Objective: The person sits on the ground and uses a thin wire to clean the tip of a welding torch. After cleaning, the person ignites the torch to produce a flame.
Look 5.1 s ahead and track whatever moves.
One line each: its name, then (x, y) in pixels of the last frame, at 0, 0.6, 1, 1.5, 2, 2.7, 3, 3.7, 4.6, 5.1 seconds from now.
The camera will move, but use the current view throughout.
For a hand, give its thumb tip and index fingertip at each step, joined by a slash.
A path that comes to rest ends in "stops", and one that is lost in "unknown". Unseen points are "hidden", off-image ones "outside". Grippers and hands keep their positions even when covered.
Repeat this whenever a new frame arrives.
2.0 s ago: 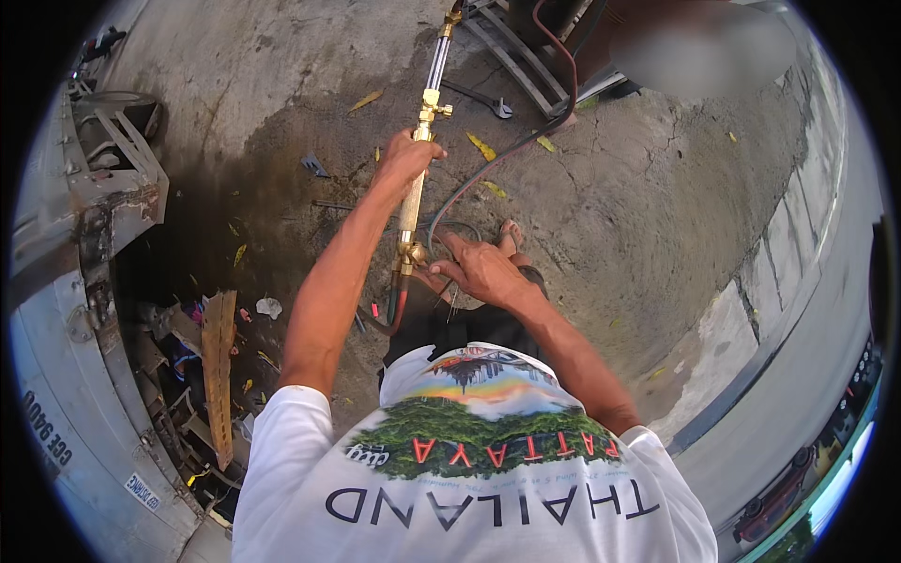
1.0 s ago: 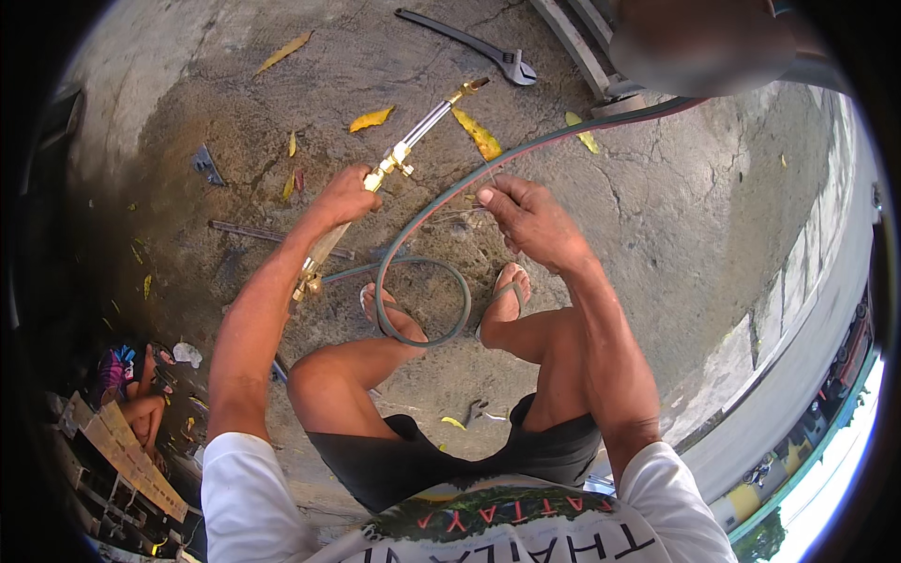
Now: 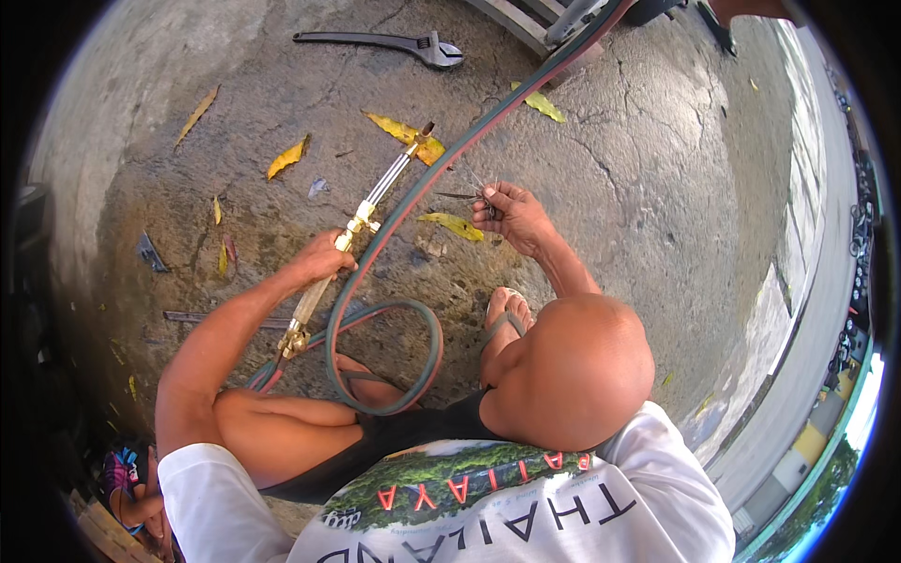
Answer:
wire tip cleaner set: (479, 200) (502, 204) (495, 206) (501, 209) (489, 199) (482, 196) (483, 197) (494, 202) (482, 161) (480, 163)
left hand: (355, 266)/(348, 251) (358, 264)/(345, 254) (359, 264)/(337, 262) (364, 267)/(332, 266) (375, 272)/(325, 267) (369, 269)/(317, 261) (370, 261)/(317, 255) (412, 216)/(385, 205) (375, 253)/(351, 211) (374, 256)/(355, 219)
right hand: (488, 187)/(481, 193) (502, 203)/(493, 190) (501, 216)/(500, 196) (511, 217)/(521, 207) (494, 209)/(491, 202) (490, 202)/(488, 195) (489, 199)/(490, 196) (498, 200)/(493, 201) (484, 164)/(479, 163) (482, 163)/(479, 161)

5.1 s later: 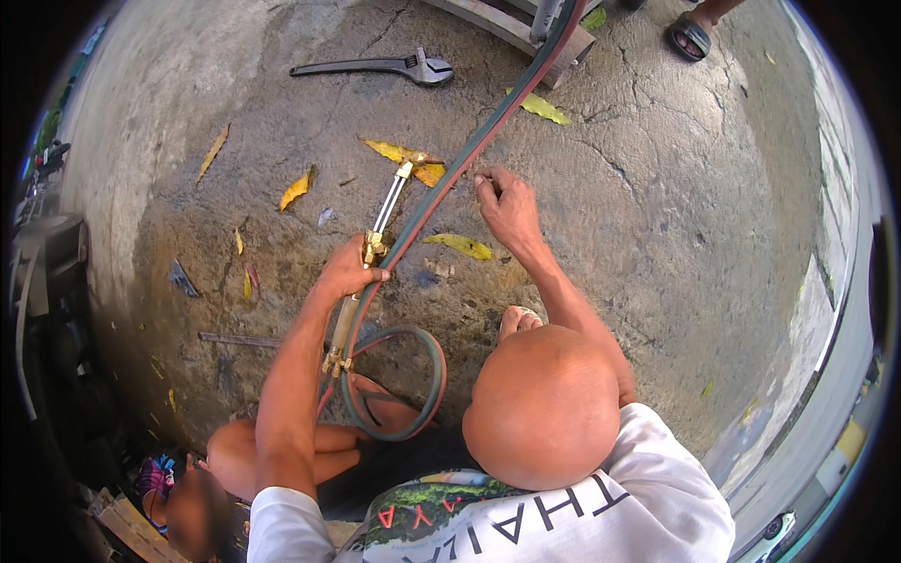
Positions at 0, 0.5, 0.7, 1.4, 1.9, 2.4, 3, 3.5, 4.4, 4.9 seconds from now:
brass cutting torch: (369, 253) (364, 232) (384, 234) (431, 277) (432, 281) (432, 290) stops
wire tip cleaner set: (480, 179) (462, 230) (451, 244) (460, 273) (499, 253) (551, 209) (536, 207) (530, 208) (533, 205) (535, 201)
green and red twin gas hose: (427, 207) (420, 203) (427, 193) (410, 204) (406, 198) stops
left hand: (387, 279)/(368, 244) (379, 250)/(369, 225) (395, 254)/(397, 233) (430, 290)/(411, 270) (437, 296)/(426, 283) (438, 300)/(435, 289) (434, 300)/(432, 288) (435, 304)/(432, 292) stops
right hand: (480, 179)/(480, 177) (461, 223)/(461, 226) (441, 212)/(433, 215) (444, 220)/(436, 237) (486, 223)/(480, 228) (557, 208)/(555, 203) (542, 211)/(539, 204) stops

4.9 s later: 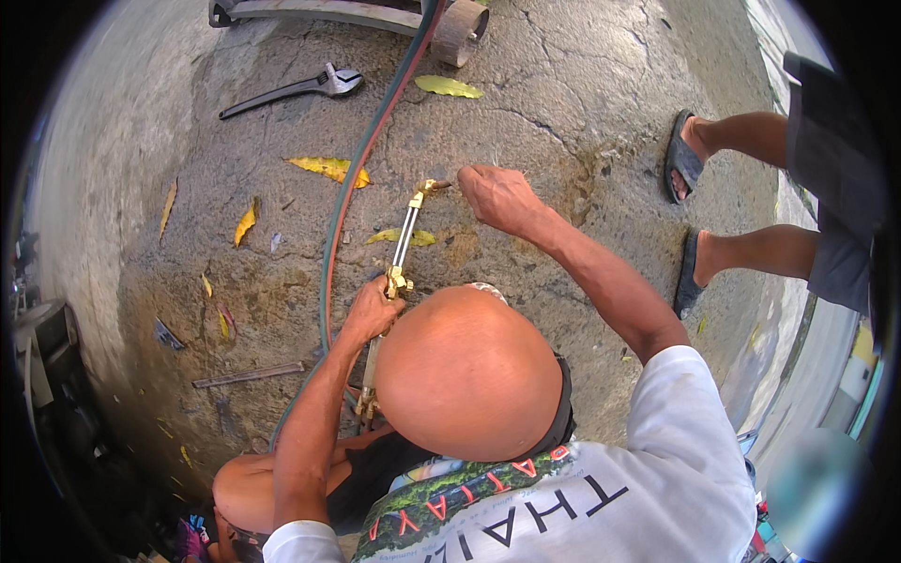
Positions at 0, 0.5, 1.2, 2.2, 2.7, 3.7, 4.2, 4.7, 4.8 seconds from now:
wire tip cleaner set: (463, 177) (482, 173) (481, 193) (500, 202) (508, 209) (515, 220) stops
right hand: (470, 189)/(470, 183) (478, 193)/(474, 185) (474, 186)/(473, 195) (490, 199)/(487, 191) (509, 189)/(506, 183) (506, 221)/(517, 219) (517, 211)/(514, 209) stops

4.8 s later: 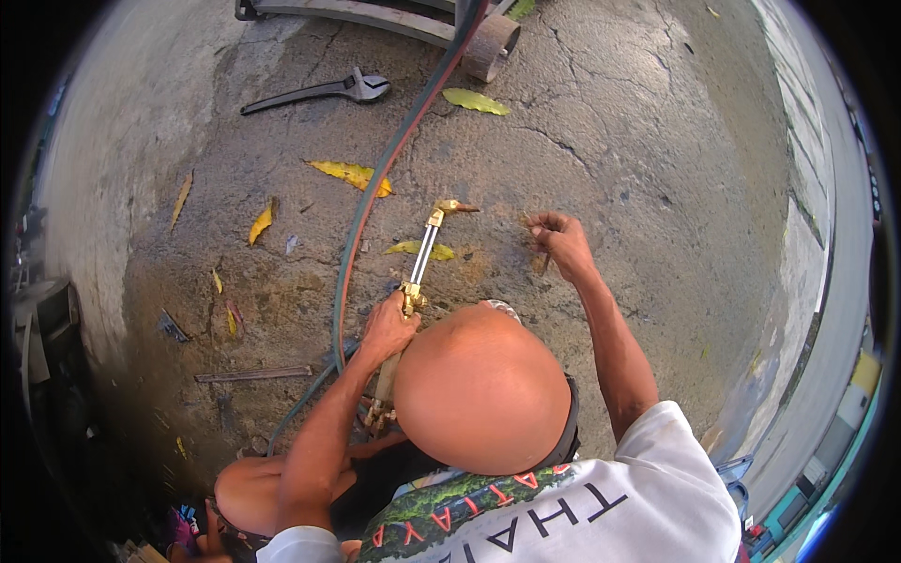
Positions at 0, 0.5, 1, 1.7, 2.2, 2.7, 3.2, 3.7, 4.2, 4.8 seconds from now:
wire tip cleaner set: (534, 234) (509, 219) (504, 206) (494, 209) stops
right hand: (535, 229)/(531, 225) (508, 225)/(509, 220) (504, 209)/(509, 207) (492, 210)/(494, 203) stops

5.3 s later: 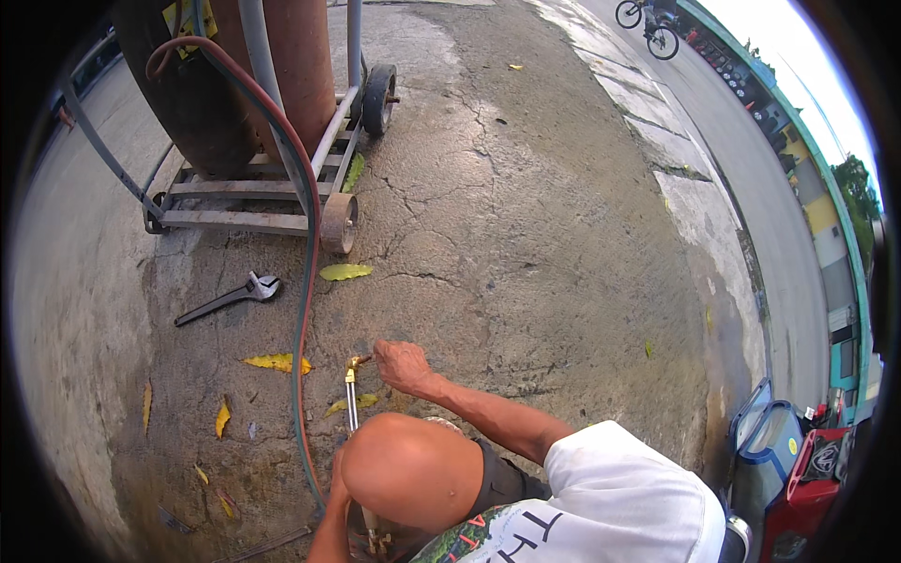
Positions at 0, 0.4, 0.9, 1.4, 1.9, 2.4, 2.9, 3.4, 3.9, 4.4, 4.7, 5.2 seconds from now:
brass cutting torch: (353, 436) (352, 435) (358, 443) (359, 442) (361, 445) (363, 446) (364, 446) (365, 447) (366, 449) stops
wire tip cleaner set: (377, 353) (371, 354) (377, 353) (381, 351) (388, 352) (378, 357) (389, 355) (390, 351) (392, 361) (405, 356) (405, 357) (393, 356)
right hand: (378, 356)/(383, 355) (374, 358)/(377, 355) (380, 359)/(382, 357) (382, 354)/(379, 354) (390, 361)/(390, 356) (390, 359)/(388, 350) (389, 352)/(393, 359) (381, 361)/(386, 353) (391, 371)/(396, 366) (391, 370)/(398, 367) (393, 368)/(401, 365) (403, 363)/(403, 358)

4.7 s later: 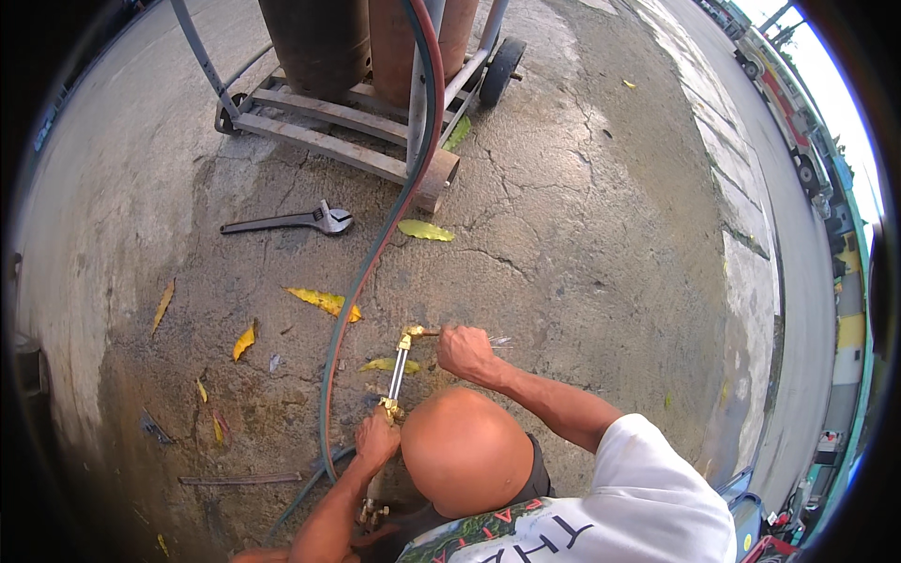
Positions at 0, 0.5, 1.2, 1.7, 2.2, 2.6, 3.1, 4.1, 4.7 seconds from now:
wire tip cleaner set: (459, 336) (447, 331) (449, 331) (447, 330) (452, 332) (468, 320) (462, 344) (464, 344) (452, 332)
right hand: (444, 344)/(451, 343) (454, 341)/(456, 337) (454, 336)/(458, 334) (448, 330)/(453, 333) (454, 334)/(448, 340) (456, 340)/(458, 333) (455, 333)/(453, 341) stops

